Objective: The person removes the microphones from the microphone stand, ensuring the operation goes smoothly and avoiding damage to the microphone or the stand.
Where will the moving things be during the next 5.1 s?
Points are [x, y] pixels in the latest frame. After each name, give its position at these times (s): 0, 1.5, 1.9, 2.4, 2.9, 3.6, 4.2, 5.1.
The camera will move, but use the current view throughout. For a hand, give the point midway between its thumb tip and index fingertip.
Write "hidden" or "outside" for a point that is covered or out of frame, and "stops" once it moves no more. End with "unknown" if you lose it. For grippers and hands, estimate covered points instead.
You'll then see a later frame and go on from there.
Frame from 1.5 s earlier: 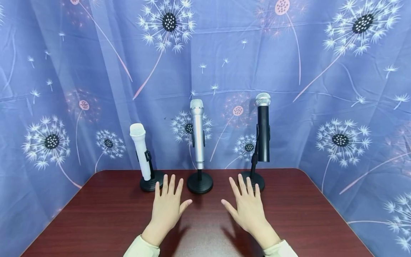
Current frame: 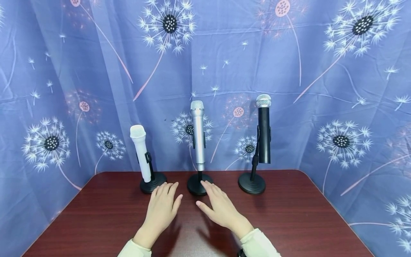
left hand: [181, 190] [167, 196] [166, 198] [165, 199] [164, 201] [163, 202] stops
right hand: [201, 191] [172, 177] [166, 174] [162, 172] [158, 170] [157, 166] stops

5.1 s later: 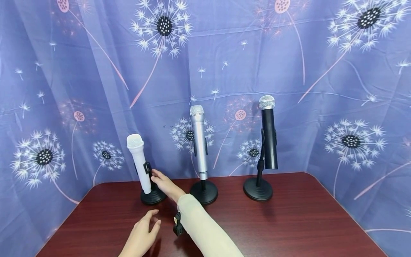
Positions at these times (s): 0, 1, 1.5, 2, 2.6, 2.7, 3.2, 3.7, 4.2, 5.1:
white microphone: [140, 163] [139, 167] [139, 168] [141, 168] [146, 170] [146, 171] [147, 172] [148, 177] [153, 184] [171, 190]
black microphone stand with round base: [152, 185] [154, 187] [155, 189] [156, 189] [159, 192] [159, 193] [161, 195] [163, 201] [167, 208] [182, 216]
left hand: [162, 215] [161, 215] [162, 214] [163, 215] [160, 216] [159, 217] [154, 220] [153, 222] [153, 223] [163, 207]
right hand: [154, 174] [154, 181] [155, 186] [156, 186] [158, 187] [159, 187] [160, 190] [162, 195] [167, 203] [180, 211]

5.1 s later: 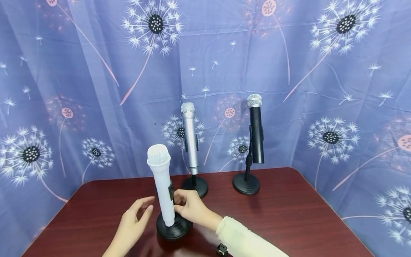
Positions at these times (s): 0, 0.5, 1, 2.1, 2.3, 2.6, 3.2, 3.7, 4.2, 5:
white microphone: [163, 185] [167, 185] [170, 184] [171, 182] [172, 182] [172, 178] [172, 177] [170, 175] [169, 172] [171, 168]
left hand: [155, 201] [158, 180] [172, 173] [175, 170] [175, 170] [174, 167] [176, 166] [175, 170] [173, 166] [176, 161]

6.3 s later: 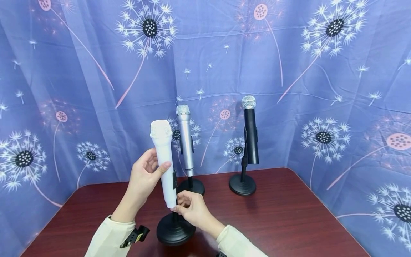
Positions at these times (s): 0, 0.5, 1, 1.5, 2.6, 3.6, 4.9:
white microphone: [166, 163] [165, 163] [165, 161] [164, 158] [160, 154] [129, 136] [133, 175]
left hand: [170, 156] [170, 155] [170, 153] [169, 151] [164, 147] [132, 130] [133, 160]
right hand: [175, 205] [174, 206] [174, 208] [174, 208] [173, 210] [173, 217] [173, 205]

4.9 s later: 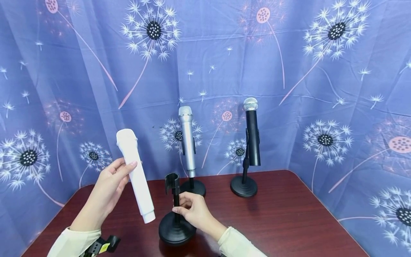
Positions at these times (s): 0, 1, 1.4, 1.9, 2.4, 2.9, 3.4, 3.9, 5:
white microphone: [136, 175] [135, 196] [134, 211] [136, 224] [141, 233] [147, 240] [148, 244] [150, 247] [150, 248]
black microphone stand with round base: [177, 211] [176, 208] [176, 208] [176, 208] [176, 208] [177, 208] [177, 208] [177, 208] [171, 196]
left hand: [136, 160] [136, 178] [139, 194] [140, 208] [146, 225] [151, 238] [151, 244] [151, 250] [150, 251]
right hand: [175, 206] [175, 203] [176, 203] [176, 204] [176, 204] [176, 204] [177, 205] [176, 204] [170, 192]

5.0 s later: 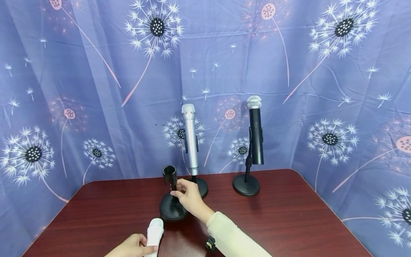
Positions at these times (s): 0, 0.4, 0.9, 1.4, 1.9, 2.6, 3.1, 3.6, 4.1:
black microphone stand with round base: [173, 194] [168, 194] [164, 194] stops
left hand: [153, 248] [153, 249] [154, 250] [153, 249] [153, 247] [151, 243] [148, 236] [157, 228] [166, 222]
right hand: [173, 190] [167, 190] [163, 190] [163, 191] [162, 192] [167, 195] [176, 196] [192, 191] [204, 173]

